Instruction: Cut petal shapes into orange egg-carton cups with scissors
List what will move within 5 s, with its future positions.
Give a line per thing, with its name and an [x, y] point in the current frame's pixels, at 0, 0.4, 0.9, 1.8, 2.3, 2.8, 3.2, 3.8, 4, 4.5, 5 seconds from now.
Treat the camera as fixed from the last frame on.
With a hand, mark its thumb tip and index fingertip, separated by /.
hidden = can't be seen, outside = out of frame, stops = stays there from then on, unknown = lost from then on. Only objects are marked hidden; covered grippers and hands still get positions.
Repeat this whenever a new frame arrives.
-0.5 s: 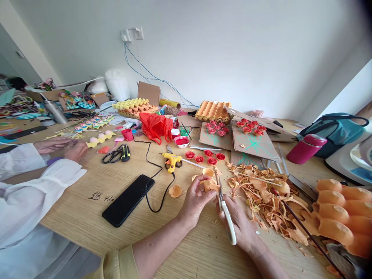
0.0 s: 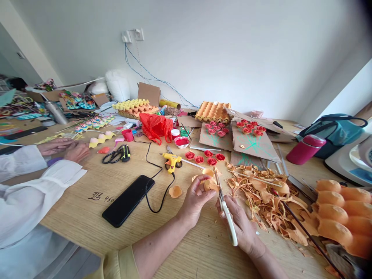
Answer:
white-handled scissors: [224, 205] [223, 205] [223, 204] [234, 197] [229, 207] [240, 195] [234, 199] [223, 197] stops
orange egg-carton cup: [210, 184] [209, 182] [208, 179] [216, 205] [213, 196] [218, 203] [214, 190] [207, 185] [208, 185] [209, 187] [212, 192]
left hand: [217, 191]/[210, 180] [214, 188]/[208, 176] [212, 186]/[208, 174] [222, 201]/[215, 195] [212, 193]/[218, 183] [224, 203]/[221, 200] [215, 188]/[212, 191] [210, 182]/[208, 184] [210, 183]/[208, 186] [213, 187]/[211, 188] [215, 189]/[214, 188]
right hand: [219, 209]/[220, 217] [219, 209]/[221, 217] [218, 209]/[223, 218] [221, 208]/[224, 203] [234, 207]/[224, 224] [242, 196]/[230, 204] [227, 203]/[230, 212] [225, 206]/[227, 204] [225, 205]/[227, 202] [223, 207]/[227, 202] [222, 209]/[226, 205]

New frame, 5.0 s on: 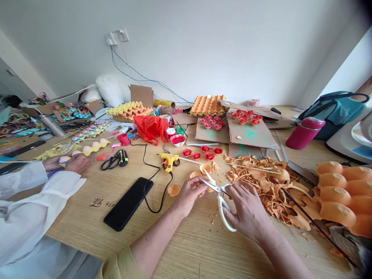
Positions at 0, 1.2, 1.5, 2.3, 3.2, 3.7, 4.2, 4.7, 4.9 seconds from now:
white-handled scissors: [221, 192] [222, 197] [222, 196] [222, 196] [230, 189] [227, 190] [237, 183] stops
orange egg-carton cup: [209, 188] [209, 188] [208, 187] [204, 186] [212, 203] [214, 203] [217, 193] [216, 190] [216, 190]
left hand: [211, 184]/[211, 183] [212, 186]/[214, 186] [214, 187]/[213, 190] [208, 188]/[203, 179] [222, 204]/[219, 188] [220, 199]/[221, 190] [224, 206]/[219, 179] [221, 198]/[216, 176] [222, 198]/[217, 178]
right hand: [221, 203]/[225, 198] [223, 207]/[230, 210] [222, 208]/[226, 204] [222, 205]/[230, 210] [218, 202]/[221, 197] [217, 205]/[221, 202] [223, 196]/[225, 188] stops

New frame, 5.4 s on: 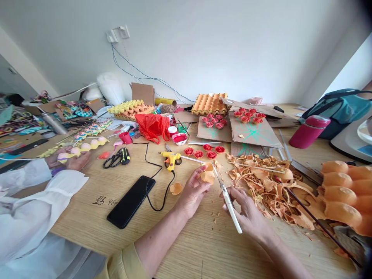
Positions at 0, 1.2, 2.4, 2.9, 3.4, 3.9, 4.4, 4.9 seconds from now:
white-handled scissors: [226, 195] [225, 201] [225, 199] [226, 199] [226, 197] [245, 183] [236, 190] [239, 188]
orange egg-carton cup: [208, 177] [208, 180] [208, 180] [207, 177] [205, 175] [220, 189] [215, 193] [217, 194]
left hand: [212, 184]/[207, 167] [213, 187]/[209, 176] [215, 188]/[209, 174] [211, 184]/[206, 170] [209, 180]/[205, 167] [227, 200]/[222, 179] [216, 193]/[216, 180] [218, 193]/[221, 184]
right hand: [221, 202]/[227, 208] [220, 208]/[224, 211] [221, 208]/[226, 214] [222, 208]/[228, 214] [222, 206]/[227, 212] [228, 194]/[231, 189] [230, 197]/[230, 202] [240, 189]/[232, 200]

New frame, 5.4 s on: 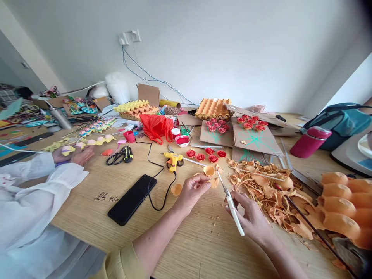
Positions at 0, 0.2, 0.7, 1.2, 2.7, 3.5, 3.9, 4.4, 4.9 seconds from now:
white-handled scissors: [228, 198] [227, 197] [226, 195] [225, 195] [226, 201] [225, 202] [230, 196] [239, 189] [236, 189]
orange egg-carton cup: [213, 183] [210, 182] [209, 182] [210, 185] [213, 192] [209, 189] [212, 189] [215, 196] [218, 206]
left hand: [213, 183]/[211, 186] [212, 181]/[210, 182] [212, 181]/[210, 182] [214, 183]/[213, 183] [217, 190]/[219, 189] [214, 191]/[213, 193] [213, 189]/[213, 190] [219, 195]/[213, 198] [224, 201]/[219, 201]
right hand: [224, 204]/[229, 211] [224, 203]/[232, 209] [227, 202]/[229, 200] [227, 202]/[229, 200] [228, 210]/[231, 211] [227, 211]/[233, 215] [227, 202]/[236, 210] [228, 200]/[228, 193] [224, 204]/[225, 196]

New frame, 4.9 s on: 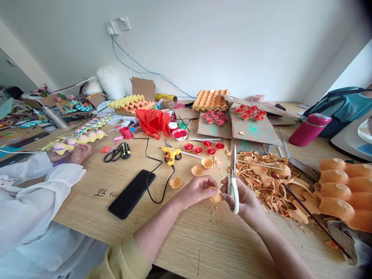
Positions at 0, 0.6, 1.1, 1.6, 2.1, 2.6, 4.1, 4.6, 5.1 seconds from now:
white-handled scissors: [233, 180] [239, 177] [237, 179] [222, 191] [222, 191] [223, 193] [223, 191] [244, 179] [235, 181]
orange egg-carton cup: [216, 197] [217, 186] [215, 182] [205, 171] [206, 173] [208, 177] [206, 173] [218, 185] [214, 187]
left hand: [221, 192]/[217, 191] [219, 191]/[221, 177] [219, 189]/[216, 172] [209, 178]/[205, 164] [211, 180]/[207, 166] [214, 182]/[209, 169] [210, 178]/[205, 163] [224, 195]/[220, 176] [216, 188]/[217, 174]
right hand: [222, 194]/[223, 187] [225, 189]/[227, 182] [222, 190]/[227, 187] [218, 197]/[225, 201] [218, 199]/[222, 198] [218, 200]/[220, 202] [218, 198]/[223, 205] [226, 190]/[228, 184] [225, 189]/[228, 194]

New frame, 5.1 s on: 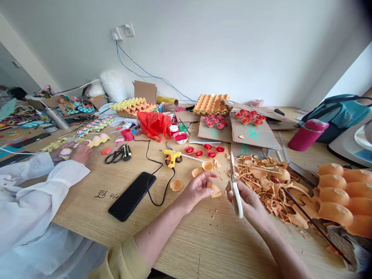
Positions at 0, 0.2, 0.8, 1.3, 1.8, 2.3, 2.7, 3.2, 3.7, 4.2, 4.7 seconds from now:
white-handled scissors: [235, 184] [229, 196] [231, 189] [223, 190] [223, 189] [222, 189] [223, 191] [223, 193] [223, 195] [223, 194] [229, 190]
orange egg-carton cup: [214, 191] [212, 188] [212, 184] [206, 178] [207, 180] [210, 184] [211, 185] [211, 185] [209, 185] [206, 182] [211, 185]
left hand: [217, 191]/[218, 178] [212, 188]/[216, 173] [215, 183]/[212, 182] [209, 176]/[207, 178] [209, 177]/[209, 178] [213, 181]/[212, 181] [215, 183]/[215, 183] [214, 183]/[215, 183] [214, 183]/[215, 186] [210, 182]/[211, 186] [212, 183]/[213, 184]
right hand: [226, 192]/[228, 197] [229, 197]/[227, 210] [225, 195]/[229, 204] [223, 196]/[228, 197] [224, 196]/[227, 194] [222, 199]/[226, 194] [221, 200]/[226, 195] [223, 203]/[227, 201] [223, 203]/[228, 204] [222, 202]/[229, 204] [226, 193]/[233, 201]

